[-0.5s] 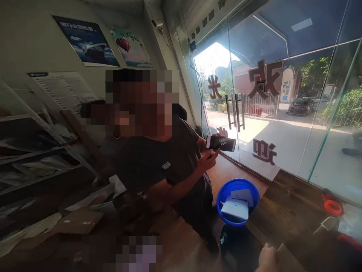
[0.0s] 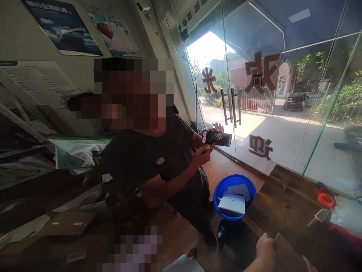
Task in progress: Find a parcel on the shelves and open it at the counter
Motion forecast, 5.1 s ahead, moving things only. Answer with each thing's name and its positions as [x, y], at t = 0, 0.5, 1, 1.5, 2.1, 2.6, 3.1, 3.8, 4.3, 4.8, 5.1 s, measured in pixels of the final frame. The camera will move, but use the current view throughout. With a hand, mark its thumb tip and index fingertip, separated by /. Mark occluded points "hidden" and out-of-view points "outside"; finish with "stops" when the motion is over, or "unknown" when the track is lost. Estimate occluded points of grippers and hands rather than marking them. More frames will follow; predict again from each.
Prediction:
small cardboard parcel with white label: [287, 260] [291, 264] [290, 249] [306, 244] [336, 251] [341, 259] stops

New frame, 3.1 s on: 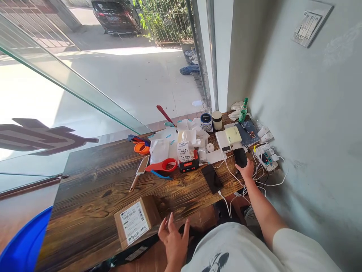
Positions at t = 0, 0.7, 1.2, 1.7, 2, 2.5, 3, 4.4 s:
black smartphone: [240, 157] [241, 161] [240, 159] [230, 167] [226, 169] [224, 175] [221, 176] [220, 176]
left hand: [185, 218]/[172, 213] [174, 232]/[162, 233] [189, 213]/[184, 204] [225, 172]/[227, 167] [222, 172]/[224, 165] [216, 176]/[224, 170] [212, 178]/[220, 170] [211, 177]/[220, 171]
right hand: [237, 164]/[246, 158] [243, 168]/[246, 160] [236, 170]/[246, 159] [226, 181]/[238, 166] [225, 183]/[233, 168] [227, 184]/[223, 168] [227, 182]/[221, 170] [219, 193]/[217, 170]

